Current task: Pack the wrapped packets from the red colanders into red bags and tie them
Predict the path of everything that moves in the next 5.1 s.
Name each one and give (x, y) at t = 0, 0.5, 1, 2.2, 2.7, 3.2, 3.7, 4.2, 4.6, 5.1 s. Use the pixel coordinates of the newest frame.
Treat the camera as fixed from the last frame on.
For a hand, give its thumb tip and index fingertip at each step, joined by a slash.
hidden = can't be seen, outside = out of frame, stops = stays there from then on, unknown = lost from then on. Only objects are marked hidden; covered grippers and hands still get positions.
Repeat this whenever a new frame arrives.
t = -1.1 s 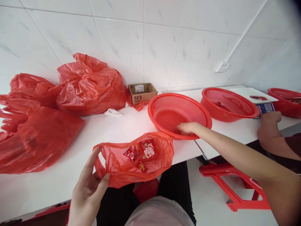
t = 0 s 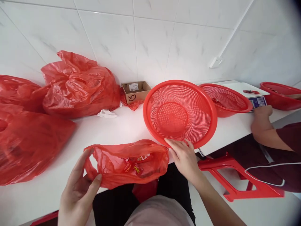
small red plastic bag: (128, 164) (125, 165) (114, 157) (105, 148) (120, 148) (121, 136) (123, 150) (120, 161) (122, 161) (126, 157)
left hand: (104, 168)/(89, 149) (93, 181)/(84, 167) unknown
right hand: (171, 146)/(164, 139) (159, 151)/(159, 142) (164, 96)/(156, 88) (117, 132)/(112, 124) (113, 121)/(102, 116) (129, 106)/(131, 112) (129, 122)/(128, 125) (143, 119)/(141, 122) (130, 152)/(130, 150) (143, 141)/(140, 142)

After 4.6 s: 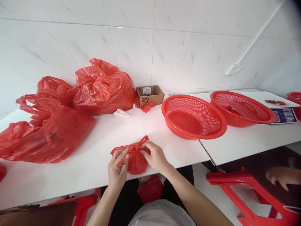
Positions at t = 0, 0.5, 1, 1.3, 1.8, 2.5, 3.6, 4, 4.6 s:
small red plastic bag: (135, 158) (138, 154) (142, 154) (143, 152) (145, 152) (142, 152) (135, 153) (139, 148) (133, 158)
left hand: (127, 155)/(130, 148) (135, 164)/(139, 156) (141, 156)/(143, 148) (129, 152)/(131, 152) (132, 148)/(135, 148) (130, 122)/(125, 129) (140, 127)/(140, 132) (133, 134)/(135, 132) (122, 140)/(132, 128)
right hand: (142, 150)/(142, 149) (155, 142)/(152, 142) (153, 151)/(149, 145) (161, 142)/(161, 144) (161, 137)/(161, 136) (155, 117)/(154, 115) (145, 132)/(142, 129) (140, 123)/(134, 121) (143, 123)/(143, 123)

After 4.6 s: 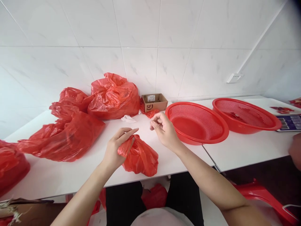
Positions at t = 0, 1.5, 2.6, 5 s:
small red plastic bag: (140, 156) (142, 151) (144, 147) hidden
left hand: (131, 140)/(140, 130) (130, 160)/(139, 157) (142, 143)/(141, 143) unknown
right hand: (149, 125)/(150, 126) (150, 119)/(151, 125) (147, 142)/(147, 138) (153, 161)/(153, 164)

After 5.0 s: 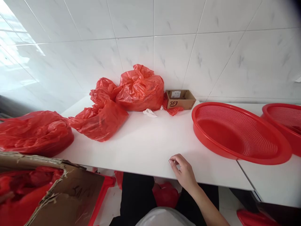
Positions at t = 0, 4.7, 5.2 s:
small red plastic bag: hidden (163, 161) (166, 147)
right hand: (172, 161)/(171, 164) (169, 164)/(176, 144) (198, 159)/(196, 158)

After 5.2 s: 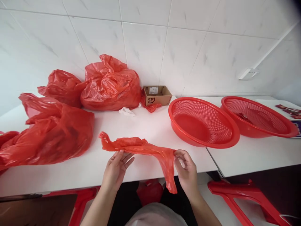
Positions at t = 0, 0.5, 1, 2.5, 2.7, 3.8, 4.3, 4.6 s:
small red plastic bag: (143, 149) (138, 161) (138, 164) (143, 158) (143, 159) (147, 183) (137, 194) (141, 191)
red plastic colander: (258, 117) (258, 117) (258, 117) (258, 117) (258, 117) (233, 80) (146, 127) (184, 121)
left hand: (124, 149)/(125, 149) (130, 156)/(128, 150) (108, 161)/(98, 149) (122, 149)/(125, 147) (111, 150)/(120, 144) (117, 163)/(120, 157) (104, 178)/(109, 170) (110, 172)/(115, 163)
right hand: (175, 156)/(174, 155) (149, 154)/(146, 156) (163, 137)/(162, 139) (164, 164)/(153, 160) (165, 168)/(154, 163) (229, 112)/(223, 106) (163, 155)/(150, 152) (185, 144)/(176, 139)

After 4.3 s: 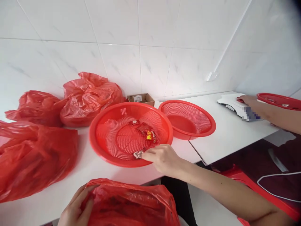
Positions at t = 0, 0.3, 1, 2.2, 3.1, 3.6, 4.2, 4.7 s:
small red plastic bag: (132, 204) (135, 200) (135, 187) (140, 170) (138, 171) (140, 171) (138, 169) (137, 171)
red plastic colander: (131, 134) (166, 122) (172, 124) stops
red, gold and white packet: (150, 135) (150, 135) (177, 135) (143, 166) stops
dark red and white packet: (138, 154) (138, 154) (138, 154) (163, 137) (126, 168) (126, 168) hidden hidden
red wrapped packet: (142, 129) (142, 129) (142, 129) (142, 129) (173, 126) (154, 123) (126, 164) (126, 164)
red packet with round white label: (135, 122) (135, 122) (135, 122) (135, 122) hidden hidden hidden (169, 125)
left hand: (93, 197)/(98, 187) (100, 188)/(104, 178) (106, 182)/(106, 170) (115, 177)/(116, 169) (113, 178)/(110, 166) (106, 180)/(94, 167) (104, 179)/(100, 169) (103, 182)/(95, 171)
right hand: (149, 157)/(138, 157) (169, 143)/(162, 140) (182, 140)/(177, 135) (164, 139)/(160, 138) (175, 133)/(169, 119) (155, 129)/(150, 120) (157, 119)/(154, 113) (167, 126)/(163, 126)

